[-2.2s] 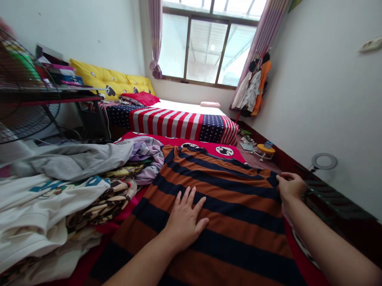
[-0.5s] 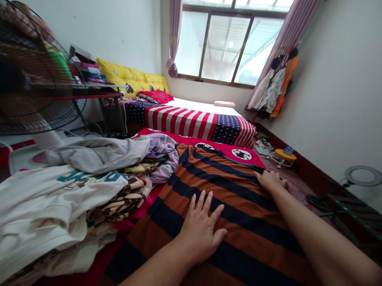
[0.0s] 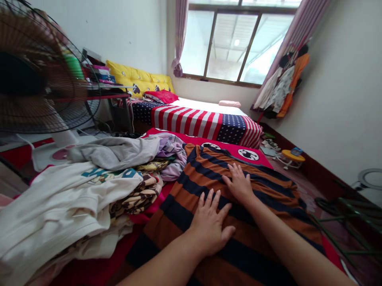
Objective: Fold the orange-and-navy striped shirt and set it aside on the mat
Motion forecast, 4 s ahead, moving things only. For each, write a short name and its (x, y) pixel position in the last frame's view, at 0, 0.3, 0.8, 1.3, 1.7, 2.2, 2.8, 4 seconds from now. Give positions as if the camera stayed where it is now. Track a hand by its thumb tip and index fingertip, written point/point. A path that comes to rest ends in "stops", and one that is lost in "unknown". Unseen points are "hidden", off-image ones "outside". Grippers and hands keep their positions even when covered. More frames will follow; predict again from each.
orange-and-navy striped shirt: (230, 211) (228, 222) (230, 221) (225, 207) (226, 207) (227, 207) (232, 212) (228, 244)
left hand: (238, 230)/(233, 204) (217, 207)/(225, 207) (218, 177)/(215, 178) (193, 148)/(188, 147) (182, 141)/(178, 142) (224, 158)/(221, 154) (224, 190)/(231, 175) (190, 265)/(198, 233)
right hand: (225, 174)/(229, 165) (232, 205)/(238, 192) (231, 204)/(238, 191) (231, 205)/(237, 191) (235, 205)/(244, 194) (234, 205)/(238, 192) (223, 211)/(228, 192) (224, 207)/(228, 192)

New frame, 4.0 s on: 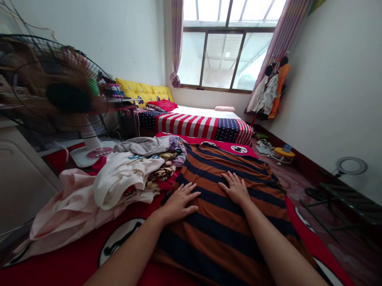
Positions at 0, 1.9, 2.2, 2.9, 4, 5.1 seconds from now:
orange-and-navy striped shirt: (222, 203) (229, 181) (235, 191) (244, 205) (248, 202) (244, 200)
left hand: (198, 209)/(201, 194) (203, 221)/(211, 210) (216, 243)/(227, 229) (223, 272)/(223, 231) (237, 199)/(238, 190) (239, 198)/(237, 186)
right hand: (219, 183)/(222, 174) (221, 141)/(217, 142) (229, 155)/(228, 153) (244, 241)/(241, 244) (257, 263)/(248, 260) (277, 162)/(279, 161)

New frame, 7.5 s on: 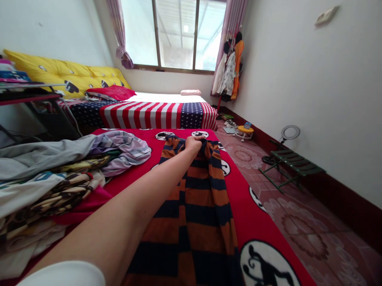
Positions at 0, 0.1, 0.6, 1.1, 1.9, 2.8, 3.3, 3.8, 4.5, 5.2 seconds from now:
orange-and-navy striped shirt: (190, 199) (188, 197) (183, 194) (181, 206) (178, 212) (181, 210) (184, 200) (186, 195) stops
left hand: (205, 144)/(206, 138) (197, 137)/(202, 129) (172, 153)/(175, 144) (192, 190)/(186, 188) (175, 182)/(174, 181) (181, 190)/(181, 185) (186, 154)/(186, 150) (183, 154)/(184, 154) stops

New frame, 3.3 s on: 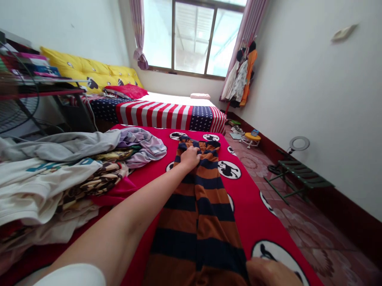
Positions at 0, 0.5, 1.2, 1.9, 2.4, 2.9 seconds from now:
left hand: (201, 155)/(201, 151) (197, 154)/(197, 155) (196, 154)/(197, 155) (196, 154)/(197, 155) (196, 154)/(197, 155) (194, 152)/(195, 153)

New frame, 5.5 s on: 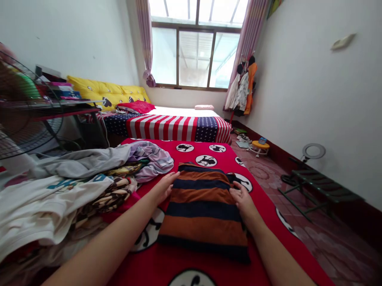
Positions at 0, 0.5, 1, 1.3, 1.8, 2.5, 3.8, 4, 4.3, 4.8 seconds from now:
orange-and-navy striped shirt: (204, 205) (205, 204) (205, 204) (205, 203) (206, 204) (203, 203) (198, 252) (198, 242) (200, 235) (198, 235)
left hand: (183, 169)/(182, 168) (186, 180)/(191, 169) (228, 239)/(229, 211) (229, 242)/(231, 213) (229, 241)/(230, 212) (207, 228)/(204, 199) (174, 201)/(173, 198) (175, 188)/(176, 184) (179, 180)/(178, 181) (174, 173)/(172, 169)
right hand: (227, 181)/(227, 175) (226, 192)/(224, 185) (229, 173)/(232, 170) (225, 166)/(225, 166) (224, 170)/(226, 163) (213, 198)/(214, 185) (190, 238)/(186, 219) (191, 232)/(185, 218) stops

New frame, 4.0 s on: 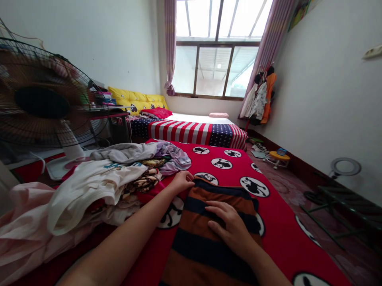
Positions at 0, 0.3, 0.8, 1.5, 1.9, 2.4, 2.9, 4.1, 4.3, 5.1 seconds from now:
orange-and-navy striped shirt: (215, 234) (216, 228) (215, 226) (216, 229) (215, 230) (218, 235) (217, 235) (218, 237) stops
left hand: (193, 185)/(194, 181) (197, 177)/(196, 178) (194, 170)/(192, 167) (194, 169)/(191, 169) (196, 180)/(201, 169) (219, 201)/(214, 195) (218, 203)/(218, 188) (219, 203)/(220, 185) (212, 198)/(207, 181) (208, 190)/(205, 176)
right hand: (209, 222)/(204, 210) (209, 220)/(205, 209) (208, 220)/(205, 209) (209, 220)/(205, 209) (222, 205)/(218, 197) (244, 198)/(241, 189) (211, 207)/(213, 185) (224, 201)/(232, 184) (229, 201)/(241, 191) (226, 200)/(236, 185)

